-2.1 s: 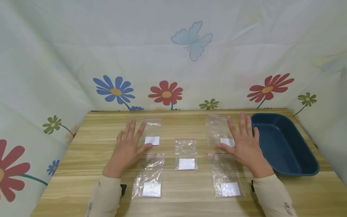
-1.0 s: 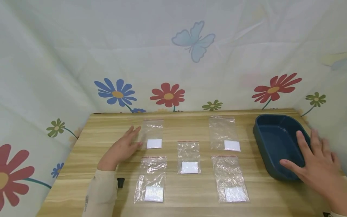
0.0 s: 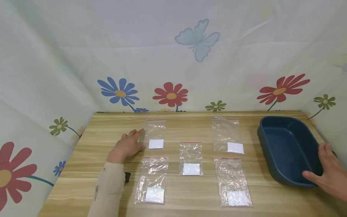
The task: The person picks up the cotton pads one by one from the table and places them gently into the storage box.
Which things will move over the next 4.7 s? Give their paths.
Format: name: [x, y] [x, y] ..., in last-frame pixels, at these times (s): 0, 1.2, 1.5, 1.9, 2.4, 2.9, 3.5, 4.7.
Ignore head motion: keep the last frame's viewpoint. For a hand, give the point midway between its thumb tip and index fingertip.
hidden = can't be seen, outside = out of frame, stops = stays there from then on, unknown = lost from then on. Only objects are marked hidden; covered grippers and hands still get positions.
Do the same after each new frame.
clear zip bag with white cotton pad: [155, 135] [153, 137] [149, 135] [150, 133] [147, 134] [144, 132] [163, 128] [236, 127]
dark blue storage box: [291, 150] [282, 143] [282, 144] [282, 145] [282, 146] [282, 148] [285, 151] [287, 149]
left hand: [142, 136] [140, 134] [138, 133] [141, 133] [140, 131] [139, 125] [153, 118] [224, 119]
right hand: [303, 153] [293, 151] [294, 154] stops

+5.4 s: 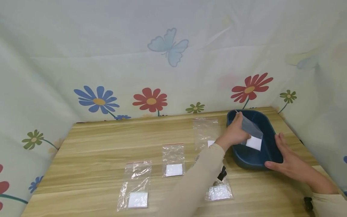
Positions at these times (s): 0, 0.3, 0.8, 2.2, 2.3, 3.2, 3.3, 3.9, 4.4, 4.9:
clear zip bag with white cotton pad: [252, 131] [254, 142] hidden [251, 142] stops
crinkled zip bag with white cotton pad: [136, 185] [136, 185] [136, 185] [136, 185] [136, 185] [136, 185] [136, 185] [135, 181] [134, 172] [135, 167]
left hand: [240, 123] [246, 128] unknown

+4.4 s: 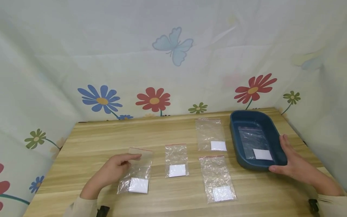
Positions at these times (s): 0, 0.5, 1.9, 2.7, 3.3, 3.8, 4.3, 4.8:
crinkled zip bag with white cotton pad: [137, 172] [138, 167] [141, 153] [162, 145] [191, 132] [205, 129] [218, 129] [240, 131]
left hand: [134, 158] [135, 155] [137, 146] [156, 136] [182, 124] [193, 119] [206, 118] [230, 120]

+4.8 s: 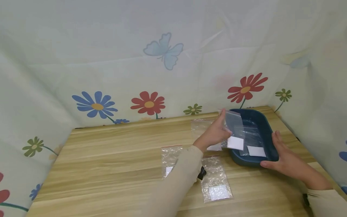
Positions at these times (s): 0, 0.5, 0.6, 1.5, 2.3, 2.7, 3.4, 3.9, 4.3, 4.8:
crinkled zip bag with white cotton pad: [232, 130] [252, 131] [254, 133] [255, 141] [253, 137] [252, 137] [251, 136] [253, 136] [253, 136] [251, 139]
left hand: [224, 120] [242, 121] [245, 122] [249, 134] [246, 144] [247, 147] [249, 146] [250, 147] [252, 147] [240, 134]

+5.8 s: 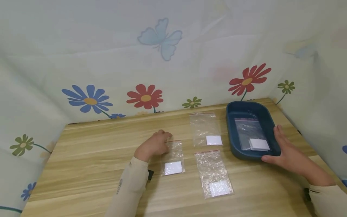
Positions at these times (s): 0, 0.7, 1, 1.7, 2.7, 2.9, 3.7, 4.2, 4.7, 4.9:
small zip bag with white cotton pad: [172, 158] [172, 155] [172, 148] [173, 144] [176, 134] [174, 130] [177, 130] [194, 126] [225, 126] [237, 126]
left hand: [166, 141] [164, 141] [167, 134] [166, 124] [170, 126] [169, 124] [170, 125] [187, 121] [216, 119] [226, 118]

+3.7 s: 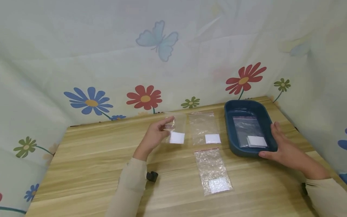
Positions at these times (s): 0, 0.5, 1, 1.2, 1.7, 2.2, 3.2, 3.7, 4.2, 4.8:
small zip bag with white cotton pad: [176, 128] [193, 125] [222, 124] [234, 123] [254, 123] [254, 129] [255, 131] [251, 132] stops
left hand: [169, 124] [185, 120] [214, 117] [224, 116] [243, 116] [245, 122] [245, 127] [238, 126] [201, 148] [195, 157]

